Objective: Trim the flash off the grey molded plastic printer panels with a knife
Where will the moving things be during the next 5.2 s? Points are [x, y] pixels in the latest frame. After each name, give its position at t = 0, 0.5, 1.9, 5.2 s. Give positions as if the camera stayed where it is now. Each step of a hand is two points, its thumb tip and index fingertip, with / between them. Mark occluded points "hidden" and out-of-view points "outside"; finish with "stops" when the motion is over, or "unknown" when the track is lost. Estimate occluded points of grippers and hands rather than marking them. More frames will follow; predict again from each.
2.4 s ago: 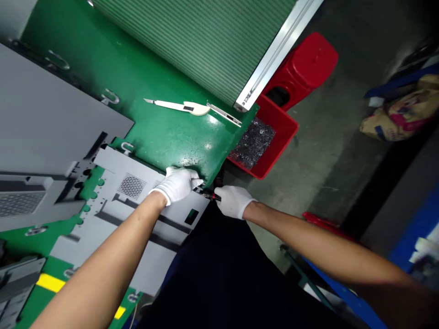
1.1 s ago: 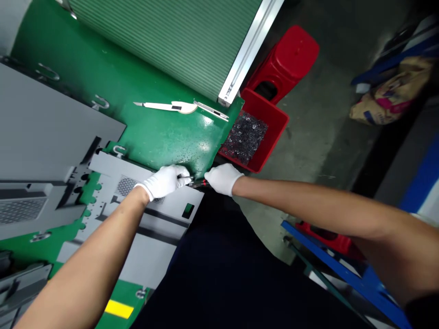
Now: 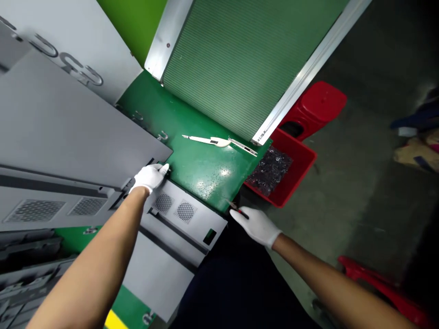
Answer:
red and black flush cutters: [237, 209] [192, 195] [190, 192] [223, 193]
left hand: [172, 167]/[167, 175] [189, 179]/[182, 186] [188, 180]/[181, 186] unknown
right hand: [234, 211]/[238, 222] [186, 195]/[197, 203] [185, 195]/[199, 199] [221, 191]/[227, 206]

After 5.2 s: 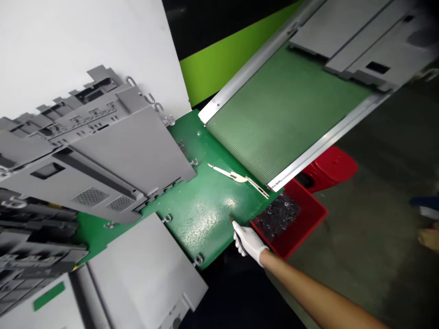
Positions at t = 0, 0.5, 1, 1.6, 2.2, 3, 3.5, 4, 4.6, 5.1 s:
grey molded plastic printer panel: hidden [166, 259] [175, 246] [180, 242] [183, 243] [183, 242] [182, 245] [190, 256] [193, 243] [189, 245]
red and black flush cutters: [235, 224] [237, 232] [235, 236] [233, 234] [233, 234] [232, 231] [254, 238] [224, 221] [209, 214] [208, 214]
right hand: [234, 221]/[236, 237] [235, 234]/[244, 247] [233, 239]/[240, 249] [234, 236]/[240, 246] [231, 237]/[239, 241] [234, 234]/[243, 239] [258, 239]/[258, 257] [224, 220]/[227, 235] [209, 213]/[212, 225] [208, 214]/[211, 225]

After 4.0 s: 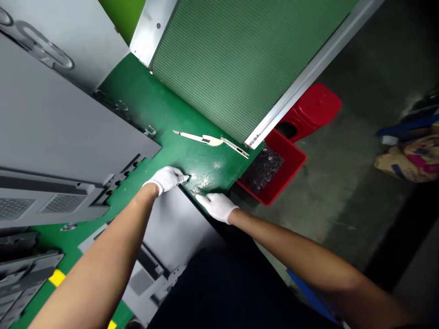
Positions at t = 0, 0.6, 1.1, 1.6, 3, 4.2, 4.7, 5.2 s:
grey molded plastic printer panel: [161, 245] [161, 232] [157, 234] [160, 236] [160, 238] hidden hidden outside
red and black flush cutters: [200, 195] [183, 191] [183, 191] [184, 189] [180, 187] [213, 182] [200, 183] [200, 183]
cream utility knife: [196, 137] [196, 137] [196, 137] [196, 137] [196, 137] [196, 137] [189, 138] [166, 228]
left hand: [191, 178]/[183, 183] [188, 178]/[180, 182] [186, 177]/[178, 182] [185, 179]/[179, 182] [180, 174]/[176, 179] unknown
right hand: [197, 196]/[206, 208] [180, 192]/[189, 202] [179, 194]/[188, 202] [179, 194]/[192, 197] [175, 189]/[187, 198] [211, 186]/[220, 186] [183, 141]/[183, 140] [112, 307]/[151, 316]

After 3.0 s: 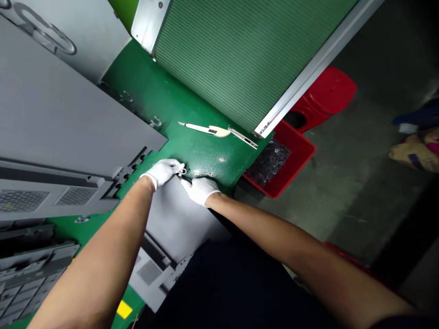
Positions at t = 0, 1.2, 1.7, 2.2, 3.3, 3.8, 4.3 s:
grey molded plastic printer panel: [170, 228] hidden hidden outside hidden hidden hidden
red and black flush cutters: [187, 179] [220, 173] [207, 178] stops
cream utility knife: [202, 129] [202, 129] [193, 128] [163, 234] outside outside outside
right hand: [182, 181]/[194, 190] [219, 177]/[227, 177] [188, 131]/[188, 131] [131, 293]/[169, 302] outside outside outside

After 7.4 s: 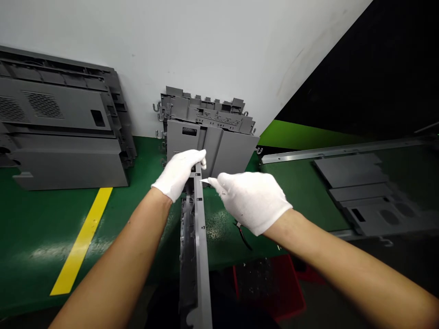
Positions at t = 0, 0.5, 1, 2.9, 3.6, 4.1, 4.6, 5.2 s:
grey molded plastic printer panel: [196, 251] [196, 254] [197, 254] [199, 272] [153, 319] outside outside [172, 292]
cream utility knife: [219, 186] [217, 196] [219, 187] hidden [288, 219] [235, 270] [246, 325] outside
right hand: [213, 181]/[229, 193] [208, 192]/[228, 202] [209, 183]/[231, 190] [212, 275]/[231, 259] [287, 187]/[263, 211] [229, 258]/[226, 277] [238, 328]/[264, 326] outside

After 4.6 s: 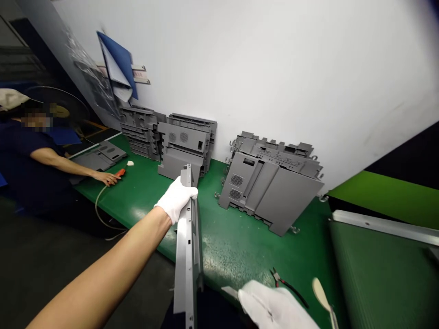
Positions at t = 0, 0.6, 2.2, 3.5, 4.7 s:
grey molded plastic printer panel: [188, 251] [205, 250] [204, 252] [191, 229] [195, 229]
cream utility knife: [244, 300] [233, 295] hidden [207, 181] [210, 182]
left hand: [198, 196]/[191, 186] [206, 188]/[198, 169] [204, 189]/[199, 171] [193, 166]/[197, 176] [197, 167]/[198, 177]
right hand: [237, 293]/[259, 317] [228, 293]/[236, 303] unknown

